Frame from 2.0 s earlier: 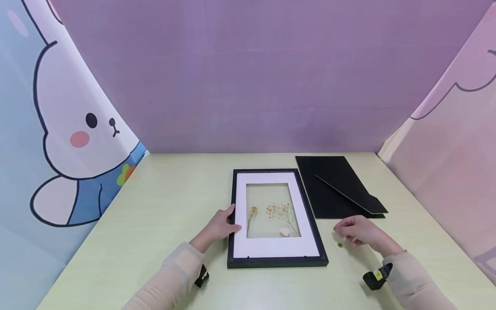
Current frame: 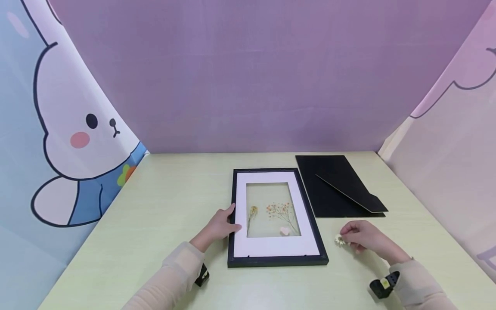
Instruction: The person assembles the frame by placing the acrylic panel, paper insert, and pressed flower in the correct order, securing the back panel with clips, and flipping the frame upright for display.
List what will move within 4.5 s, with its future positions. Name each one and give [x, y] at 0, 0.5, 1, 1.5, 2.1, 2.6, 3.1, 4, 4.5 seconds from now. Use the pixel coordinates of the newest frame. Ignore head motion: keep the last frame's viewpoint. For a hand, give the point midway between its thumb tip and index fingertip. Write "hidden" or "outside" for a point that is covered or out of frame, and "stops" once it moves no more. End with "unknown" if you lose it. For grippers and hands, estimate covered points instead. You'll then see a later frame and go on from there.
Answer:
white pressed daisy: [340, 239] [336, 233] [328, 226] [318, 221] [306, 217] [293, 216] [284, 217] [274, 221] [269, 224]
right hand: [340, 239] [336, 232] [328, 226] [318, 221] [307, 217] [294, 215] [284, 216] [275, 221] [270, 224]

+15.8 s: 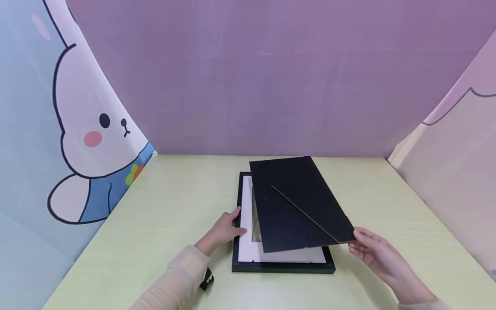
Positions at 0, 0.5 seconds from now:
black back panel with stand: [298, 202] [286, 214]
right hand: [352, 236] [339, 244]

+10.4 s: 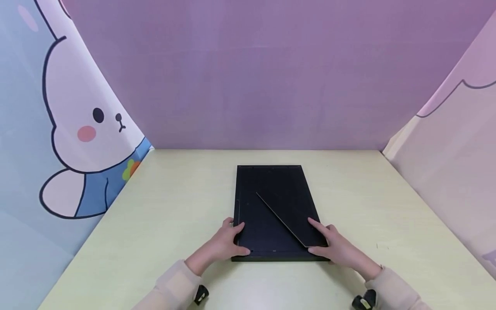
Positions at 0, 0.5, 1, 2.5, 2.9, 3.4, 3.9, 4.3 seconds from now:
left hand: [245, 237] [247, 236] [246, 232] [243, 227] [236, 221] [235, 224] [234, 230] [234, 233]
right hand: [308, 233] [307, 235] [307, 235] [311, 232] [315, 227] [314, 231] [315, 236] [316, 240]

